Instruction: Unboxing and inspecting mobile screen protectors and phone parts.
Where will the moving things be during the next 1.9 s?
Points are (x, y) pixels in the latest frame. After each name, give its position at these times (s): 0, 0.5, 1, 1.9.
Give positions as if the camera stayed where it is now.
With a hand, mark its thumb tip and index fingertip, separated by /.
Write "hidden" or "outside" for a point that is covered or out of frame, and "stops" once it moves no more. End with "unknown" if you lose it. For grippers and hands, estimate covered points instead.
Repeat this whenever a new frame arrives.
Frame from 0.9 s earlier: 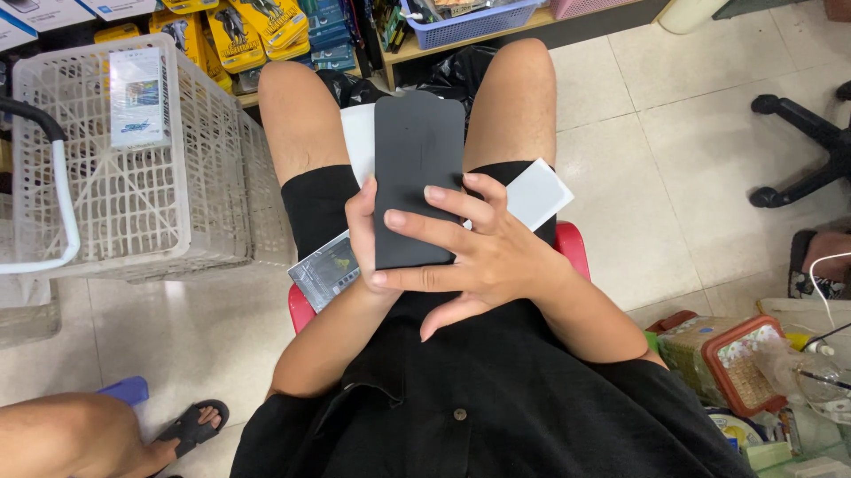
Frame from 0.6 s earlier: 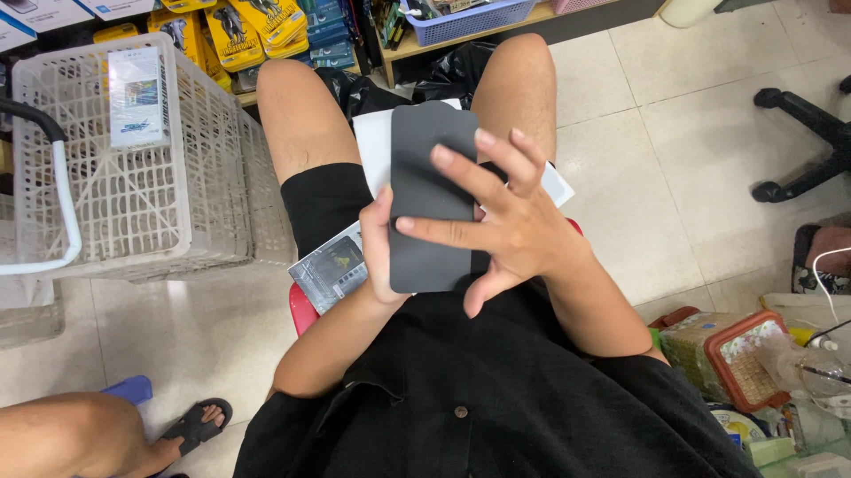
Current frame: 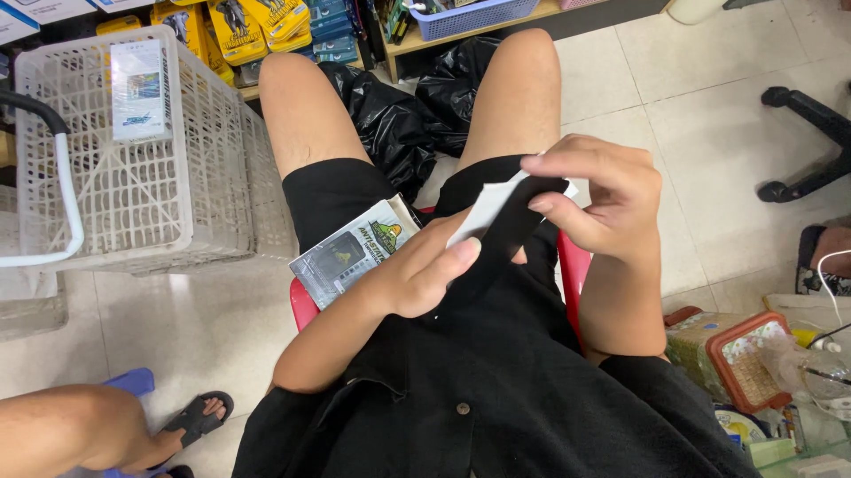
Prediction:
black screen protector: (503, 239) (523, 205) (628, 209) (453, 210)
thin white protective sleeve: (484, 212) (484, 205) (479, 208) (440, 198)
left hand: (471, 237)/(511, 242) (466, 213)/(464, 170) (451, 206)/(446, 155) (457, 199)/(437, 145)
right hand: (561, 202)/(536, 154) (594, 191)/(595, 179) (757, 202)/(792, 176) (490, 208)/(488, 186)

